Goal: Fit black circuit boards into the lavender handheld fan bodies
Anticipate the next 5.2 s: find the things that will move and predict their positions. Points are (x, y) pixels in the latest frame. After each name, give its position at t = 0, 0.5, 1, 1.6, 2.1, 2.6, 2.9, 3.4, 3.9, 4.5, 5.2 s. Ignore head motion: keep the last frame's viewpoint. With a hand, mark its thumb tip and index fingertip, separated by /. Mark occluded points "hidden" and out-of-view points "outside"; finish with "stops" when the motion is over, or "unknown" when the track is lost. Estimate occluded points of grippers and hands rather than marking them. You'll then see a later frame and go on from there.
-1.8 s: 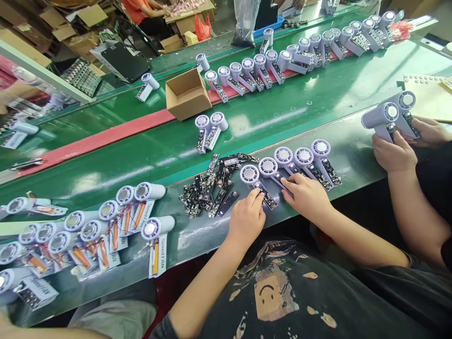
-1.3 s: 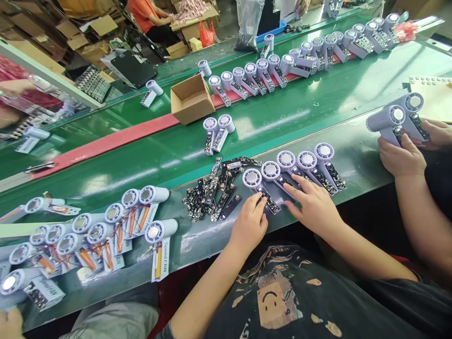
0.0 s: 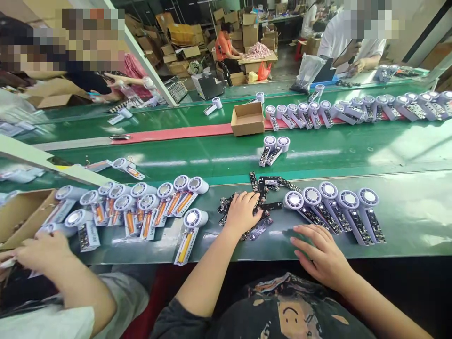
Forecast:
lavender fan body with orange battery: (189, 232) (189, 232) (193, 235) (206, 232) (253, 248) (253, 242) (247, 241) (250, 241) (250, 243) (246, 234) (246, 236)
black circuit board: hidden hidden (256, 225) (272, 228) (258, 266) (263, 285) (250, 286) (248, 288) (226, 273) hidden hidden
left hand: (260, 209)/(259, 193) (197, 249)/(193, 234) (210, 266)/(187, 237) (200, 235)/(205, 219) (248, 252)/(248, 234) (253, 291)/(257, 277) (237, 289)/(239, 293) (244, 280)/(235, 279) (225, 267)/(223, 244) (246, 250)/(251, 245) (246, 254)/(249, 255)
right hand: (299, 247)/(289, 239) (248, 192)/(252, 178) (264, 240)/(249, 235) (279, 234)/(272, 224) (266, 275)/(254, 272) (269, 280)/(268, 279) (259, 243)/(255, 238) (266, 248)/(262, 248) (261, 246)/(259, 249) (256, 243)/(252, 250) (254, 249)/(251, 252)

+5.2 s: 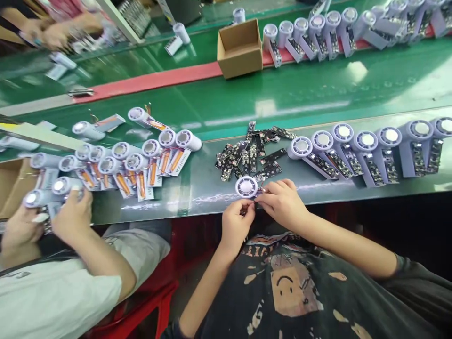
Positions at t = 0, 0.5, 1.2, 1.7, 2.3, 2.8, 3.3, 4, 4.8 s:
black circuit board: hidden hidden hidden hidden hidden (223, 211) (215, 200) (246, 206) (247, 207)
left hand: (252, 204)/(255, 205) (253, 202)/(253, 203) (250, 201)/(252, 206) (250, 202)/(251, 204) (250, 202)/(252, 203) (222, 208)/(211, 200) (209, 202)/(213, 190) (246, 205)/(245, 204) (247, 206)/(250, 200)

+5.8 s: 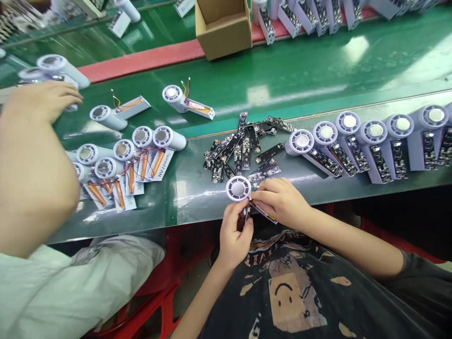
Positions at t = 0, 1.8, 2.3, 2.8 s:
lavender fan body with orange battery: (246, 195) (244, 184) (244, 188) (250, 198)
right hand: (255, 200)/(250, 197) (250, 213)/(257, 211) (247, 207)/(253, 201) (254, 210)/(252, 204)

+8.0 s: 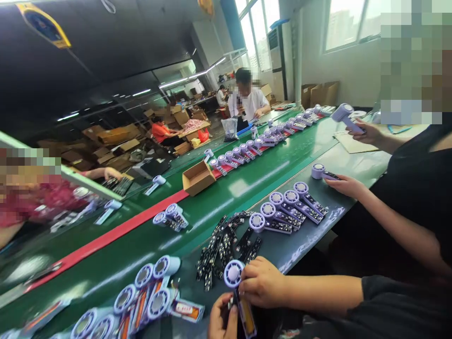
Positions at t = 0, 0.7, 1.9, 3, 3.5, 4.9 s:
lavender fan body with orange battery: (239, 290) (236, 282) stops
left hand: (230, 298)/(228, 292) (232, 292)/(228, 290) (232, 294)/(236, 297) (231, 297)/(230, 294) (234, 295)/(233, 293) (236, 293)/(239, 290)

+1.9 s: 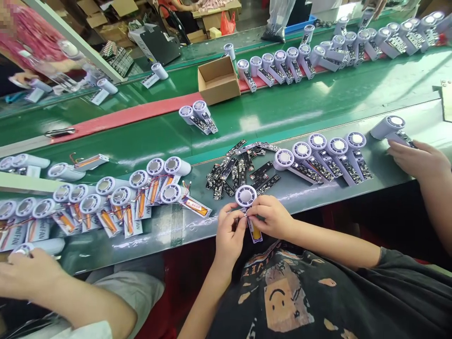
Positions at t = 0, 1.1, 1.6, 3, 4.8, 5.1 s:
black circuit board: (239, 218) (238, 219) (242, 218) hidden (257, 222) (259, 216)
right hand: (248, 216)/(245, 217) (247, 213)/(252, 219) (246, 215)/(249, 219) (250, 220)/(251, 219) (254, 233)/(261, 235) (256, 222)/(259, 228)

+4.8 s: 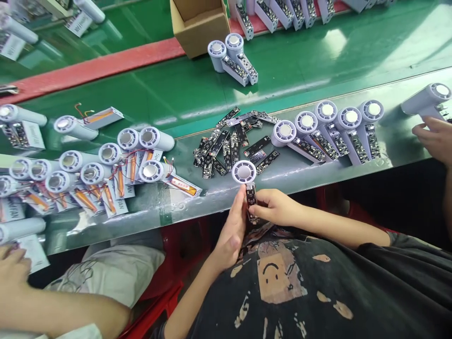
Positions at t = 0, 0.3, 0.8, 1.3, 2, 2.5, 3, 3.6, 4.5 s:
lavender fan body with orange battery: (246, 183) (246, 179) (247, 185) (239, 188) (237, 184) (236, 183) (237, 179) (248, 189) (251, 194)
black circuit board: (251, 202) (255, 196) (257, 209) (259, 196) (256, 194) (258, 193) (249, 188) (262, 188) (262, 193)
right hand: (249, 213)/(256, 215) (251, 203)/(254, 208) (254, 213)/(252, 221) (250, 193)/(253, 199) (247, 190)/(256, 193) (246, 190)/(252, 190) (249, 193)/(251, 191) (263, 190)/(264, 192) (266, 190)/(263, 190)

